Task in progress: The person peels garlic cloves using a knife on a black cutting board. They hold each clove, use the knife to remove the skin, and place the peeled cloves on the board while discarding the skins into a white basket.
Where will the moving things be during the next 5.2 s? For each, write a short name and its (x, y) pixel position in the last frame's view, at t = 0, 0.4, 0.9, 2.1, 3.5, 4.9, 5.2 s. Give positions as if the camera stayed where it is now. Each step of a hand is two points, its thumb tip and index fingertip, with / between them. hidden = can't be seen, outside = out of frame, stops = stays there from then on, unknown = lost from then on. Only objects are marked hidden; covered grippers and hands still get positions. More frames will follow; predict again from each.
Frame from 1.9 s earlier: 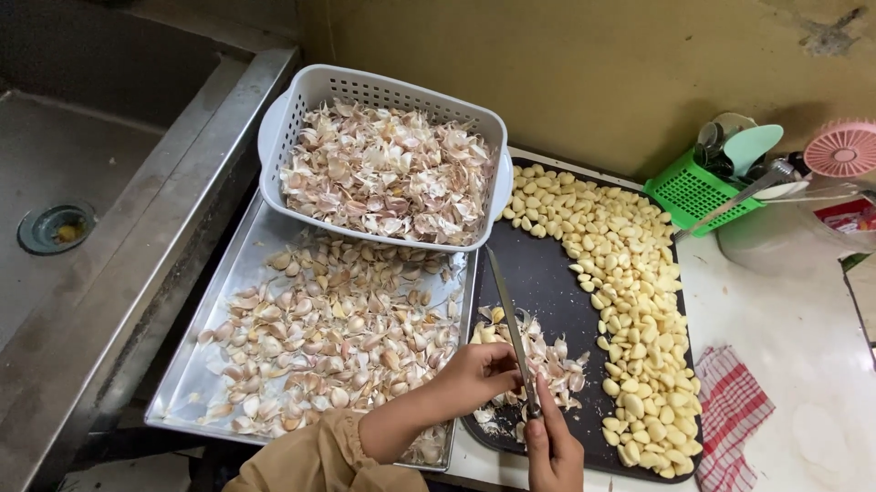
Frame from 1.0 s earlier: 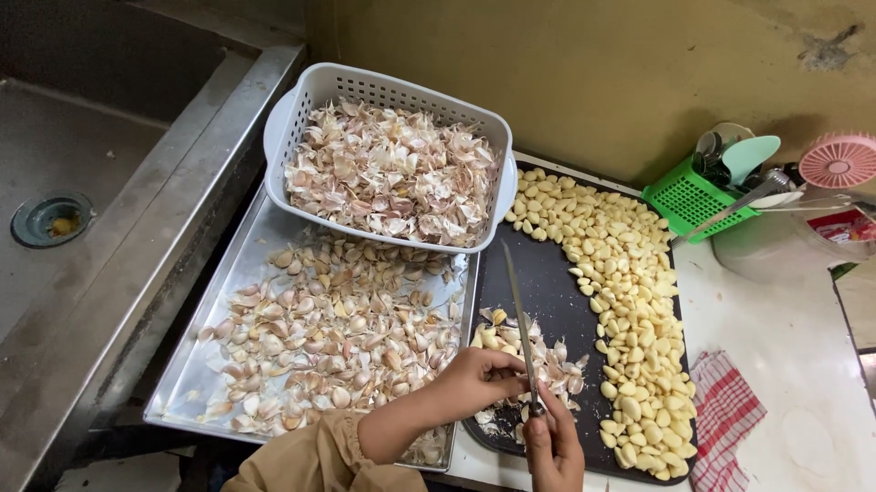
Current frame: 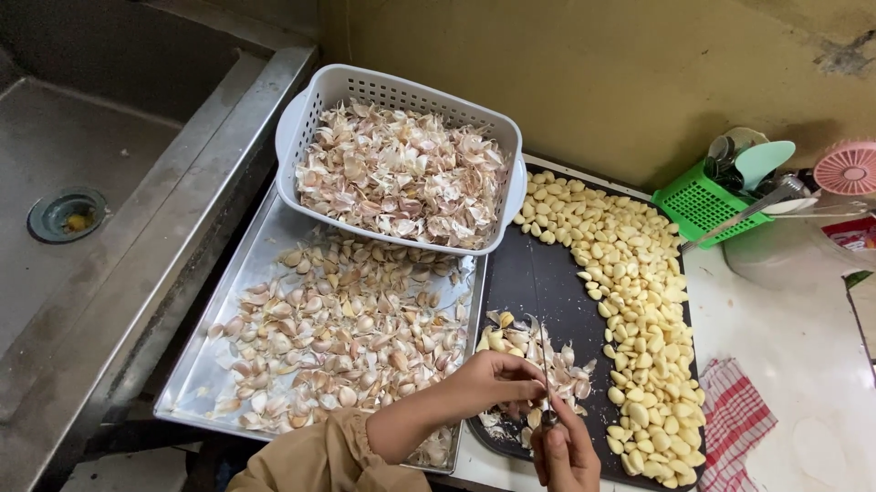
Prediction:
long knife with wooden handle: (543, 353) (584, 352) (603, 355) (564, 351) (562, 360) (648, 405) (651, 407)
garlic clove: (542, 395) (546, 390) (540, 386) (530, 370) hidden hidden hidden
left hand: (537, 387)/(544, 386) (536, 394)/(550, 384) (540, 391)/(545, 385) (530, 374)/(537, 371) (526, 394)/(534, 383) (570, 434)/(575, 423) (553, 423)/(557, 410)
right hand: (556, 431)/(554, 401) (576, 423)/(581, 394) (588, 425)/(594, 394) (561, 415)/(547, 384) (563, 422)/(559, 396) (593, 447)/(593, 450) (594, 443)/(593, 446)

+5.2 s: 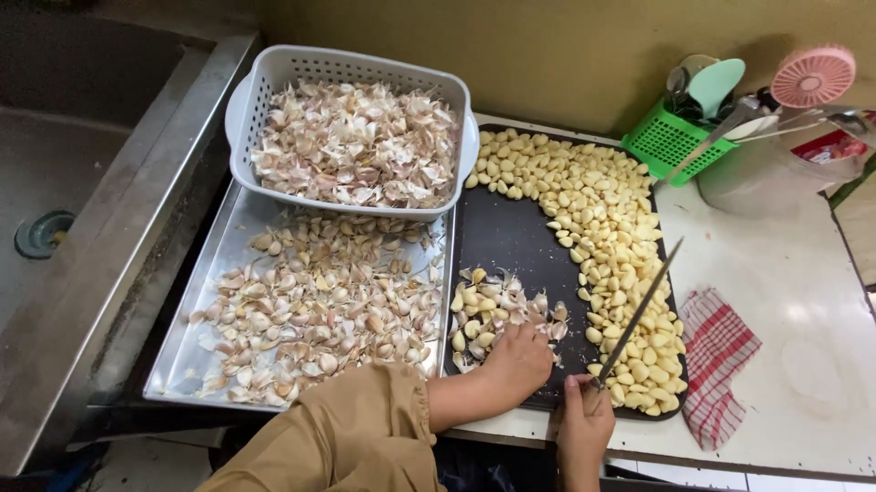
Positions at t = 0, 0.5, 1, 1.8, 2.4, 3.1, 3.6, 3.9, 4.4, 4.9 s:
long knife with wooden handle: (623, 339) (599, 316) (548, 289) (534, 290) (530, 295) (530, 297) (553, 294) (545, 292) (572, 287) (584, 287)
garlic clove: hidden (532, 331) (522, 300) (520, 302) (520, 304) (520, 312) (522, 315) (521, 311) (528, 317) (519, 315)
left hand: (529, 366)/(533, 354) (533, 336)/(529, 329) (516, 308)/(520, 294) (518, 311)/(522, 296) (517, 314)/(516, 300) (520, 320)/(519, 307) (516, 312)/(521, 293) (524, 327)/(528, 300) (521, 322)/(533, 315) (521, 320)/(521, 310)
right hand: (571, 380)/(571, 383) (577, 373)/(558, 355) (540, 350)/(541, 326) (534, 349)/(541, 320) (533, 356)/(544, 325) (536, 362)/(545, 332) (557, 355)/(527, 332) (543, 354)/(537, 332) (562, 353)/(565, 329) (570, 356)/(570, 330)

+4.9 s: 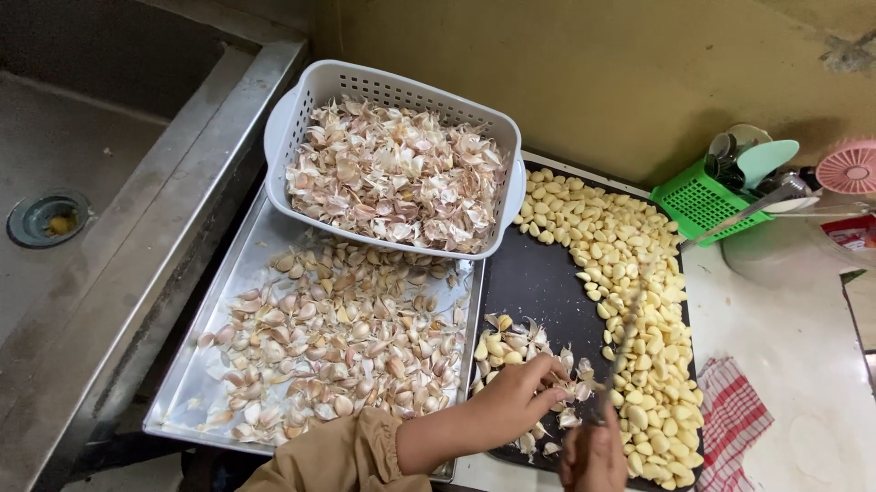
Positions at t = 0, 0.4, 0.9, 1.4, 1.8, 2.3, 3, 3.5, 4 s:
long knife with wooden handle: (621, 355) (568, 358) (566, 357) (584, 360) (580, 358) (608, 352) (584, 339) (558, 331) (585, 335)
garlic clove: (561, 385) (562, 375) (562, 372) (562, 381) (560, 381) (561, 395) (561, 363) stops
left hand: (564, 393)/(562, 380) (557, 383)/(558, 372) (555, 379)/(556, 373) (559, 379)/(562, 377) (563, 401)/(563, 372) (561, 408)/(567, 390) (553, 366)/(566, 347) (549, 367)/(563, 351) (552, 364)/(563, 343)
right hand: (603, 429)/(600, 396) (570, 431)/(570, 397) (567, 429)/(569, 397) (582, 427)/(557, 389) (578, 427)/(560, 392) (593, 419)/(589, 391) (592, 396)/(583, 357) (567, 404)/(574, 365) (588, 400)/(565, 362)

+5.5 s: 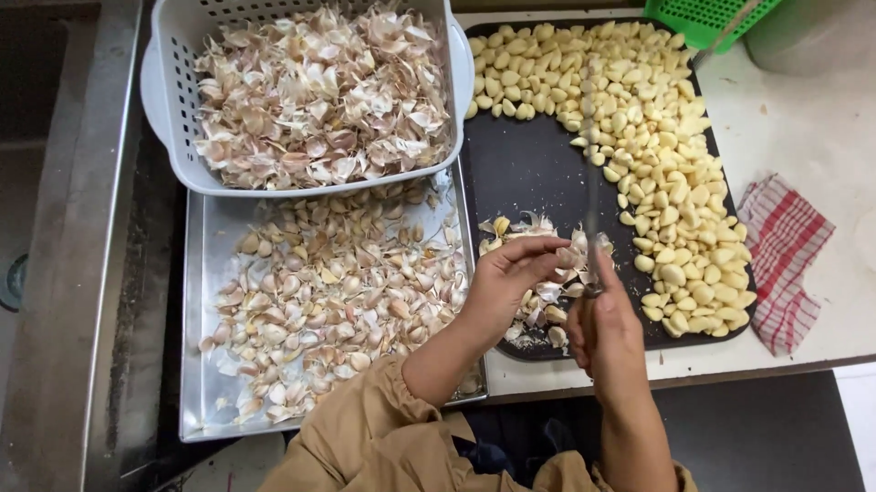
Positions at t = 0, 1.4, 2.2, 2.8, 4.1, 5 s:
long knife with wooden handle: (591, 219) (564, 222) (562, 225) (560, 225) (650, 239) (539, 269)
garlic clove: (567, 257) (565, 256) (560, 252) (541, 245) hidden hidden
left hand: (552, 257)/(565, 243) (552, 260)/(553, 245) (554, 263)/(554, 246) (540, 251)/(538, 235) (507, 341)/(513, 336) (550, 317)/(548, 305)
right hand: (608, 289)/(595, 248) (592, 295)/(577, 251) (589, 297)/(576, 254) (575, 292)/(565, 257) (625, 314)/(584, 276) (575, 342)/(560, 302)

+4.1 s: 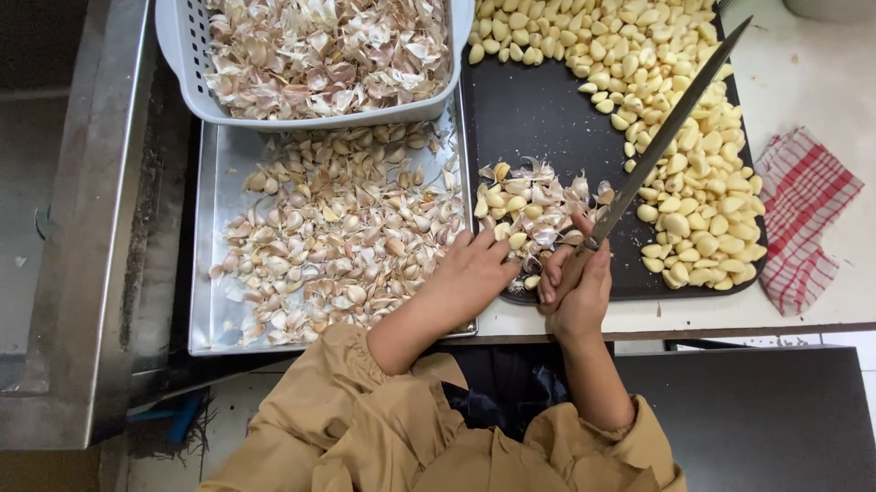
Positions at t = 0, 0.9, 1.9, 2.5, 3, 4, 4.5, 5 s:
long knife with wooden handle: (642, 172) (529, 206) (566, 179) (591, 174) (513, 199) (539, 174) (528, 173) (530, 171)
garlic clove: hidden (541, 241) (540, 219) (526, 214) (528, 214) (522, 218) (519, 208) (512, 202)
left hand: (496, 279)/(503, 276) (535, 247)/(532, 235) (529, 228)/(538, 210) (509, 204)/(523, 202) (518, 217)/(537, 201) (513, 219)/(523, 205) (515, 213)/(518, 201) (510, 211)/(509, 198)
right hand: (611, 247)/(576, 215) (560, 277)/(551, 241) (577, 248)/(542, 224) (592, 242)/(577, 210) (547, 261)/(546, 226) (553, 233)/(530, 214) (546, 238)/(534, 213) (547, 234)/(537, 204)

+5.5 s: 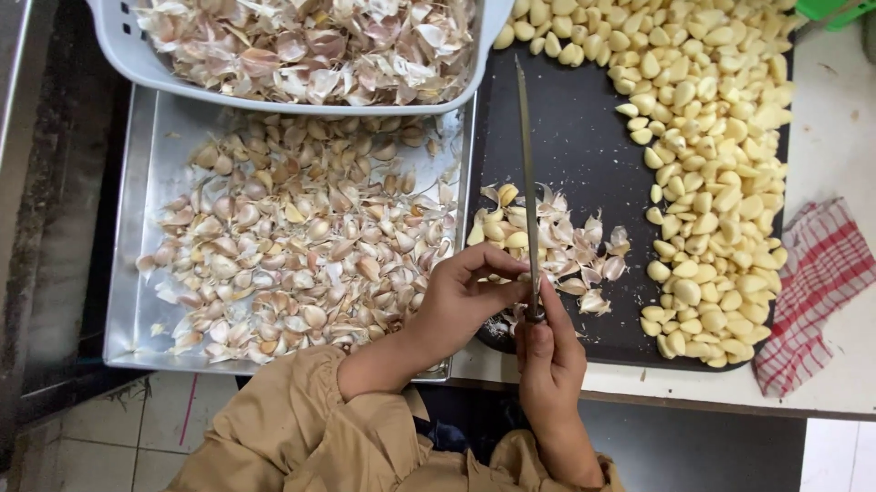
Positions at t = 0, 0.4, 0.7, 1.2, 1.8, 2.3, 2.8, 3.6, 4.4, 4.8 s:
long knife with wooden handle: (532, 239) (577, 237) (545, 243) (581, 236) (588, 251) (634, 264) (643, 267) (602, 270) (555, 239) (589, 232)
garlic clove: (526, 279) (531, 283) (523, 288) (529, 289) (506, 271) hidden hidden hidden hidden hidden
garlic clove: hidden hidden hidden hidden hidden hidden hidden (568, 281) (548, 276) (545, 268)
left hand: (521, 285)/(522, 271) (515, 285)/(529, 269) (523, 298)/(528, 276) (520, 297)/(526, 268) (503, 278)/(503, 257) (515, 284)/(510, 272) (499, 229)/(528, 211) (550, 289)/(559, 268) (548, 291)/(556, 272) (541, 256)/(552, 249)
right hand: (540, 325)/(542, 281) (571, 325)/(525, 300) (548, 331)/(532, 285) (571, 330)/(545, 280) (571, 339)/(564, 291) (611, 344)/(596, 302) (626, 345)/(592, 302) (601, 351)/(598, 295) (562, 333)/(579, 293) (583, 329)/(548, 284)

